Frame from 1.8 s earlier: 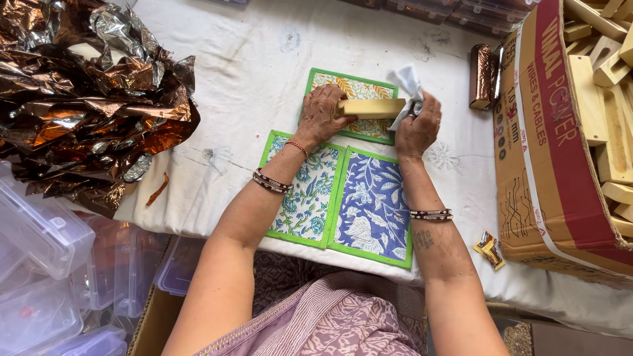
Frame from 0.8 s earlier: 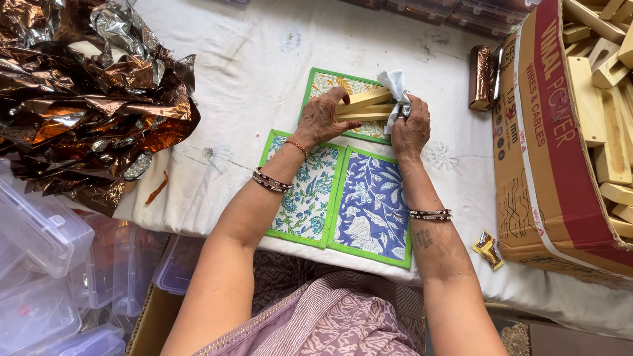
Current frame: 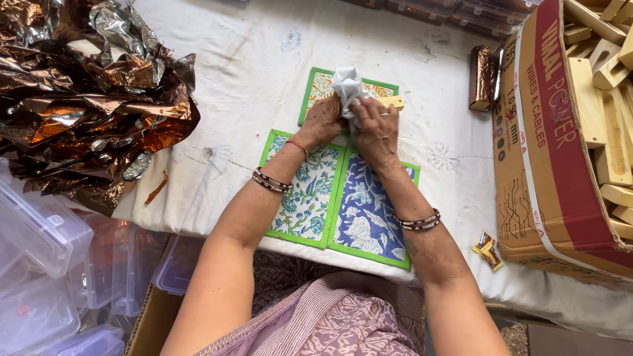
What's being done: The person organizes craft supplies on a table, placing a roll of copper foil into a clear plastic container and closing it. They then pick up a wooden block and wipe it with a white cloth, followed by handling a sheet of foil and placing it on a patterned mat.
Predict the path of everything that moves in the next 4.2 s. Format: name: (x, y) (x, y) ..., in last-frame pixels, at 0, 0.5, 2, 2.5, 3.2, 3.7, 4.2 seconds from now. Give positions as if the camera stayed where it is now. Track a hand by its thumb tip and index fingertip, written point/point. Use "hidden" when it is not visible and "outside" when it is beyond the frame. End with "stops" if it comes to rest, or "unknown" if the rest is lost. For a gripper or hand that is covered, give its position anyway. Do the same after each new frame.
light wooden blocks: (374, 105) (367, 110) (364, 106) (367, 105) (358, 101) (356, 110) (364, 105)
white cloth: (348, 91) (397, 83) (391, 89) (347, 94) (439, 106) stops
left hand: (341, 120)/(346, 95) (352, 118)/(352, 105) (353, 122)/(346, 103) (351, 122)/(342, 101) (351, 114)/(351, 92) (346, 101)/(342, 101) (348, 117)/(349, 95)
right hand: (352, 118)/(354, 99) (405, 104)/(408, 90) (395, 110)/(396, 97) (352, 117)/(356, 104) (366, 115)/(372, 94) (370, 111)/(371, 103) (377, 110)/(387, 90)

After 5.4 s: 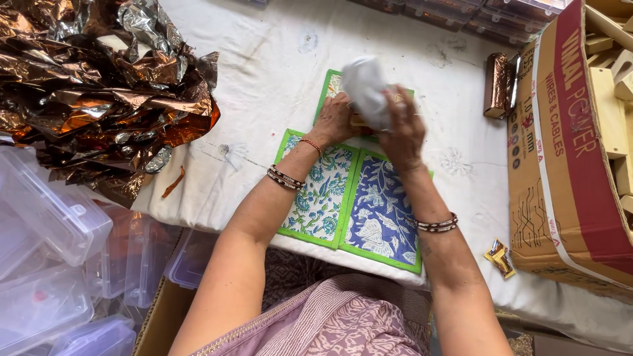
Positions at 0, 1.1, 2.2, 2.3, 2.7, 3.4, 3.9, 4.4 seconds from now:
light wooden blocks: (372, 117) (381, 115) (384, 112) (383, 112) (379, 108) (373, 116) (385, 111) (381, 114)
white cloth: (366, 89) (423, 91) (426, 93) (425, 92) (426, 93) (381, 93) (463, 89) (453, 112)
left hand: (369, 131)/(365, 106) (369, 133)/(366, 103) (368, 117)/(360, 115) (363, 110)/(357, 111) (365, 122)/(355, 81) (366, 128)/(367, 93) (363, 128)/(369, 75) (358, 125)/(370, 78)
right hand: (390, 110)/(391, 91) (423, 111)/(427, 103) (438, 109)/(436, 102) (438, 109)/(436, 102) (437, 109)/(437, 103) (398, 109)/(402, 94) (442, 113)/(450, 95) (409, 106)/(417, 98)

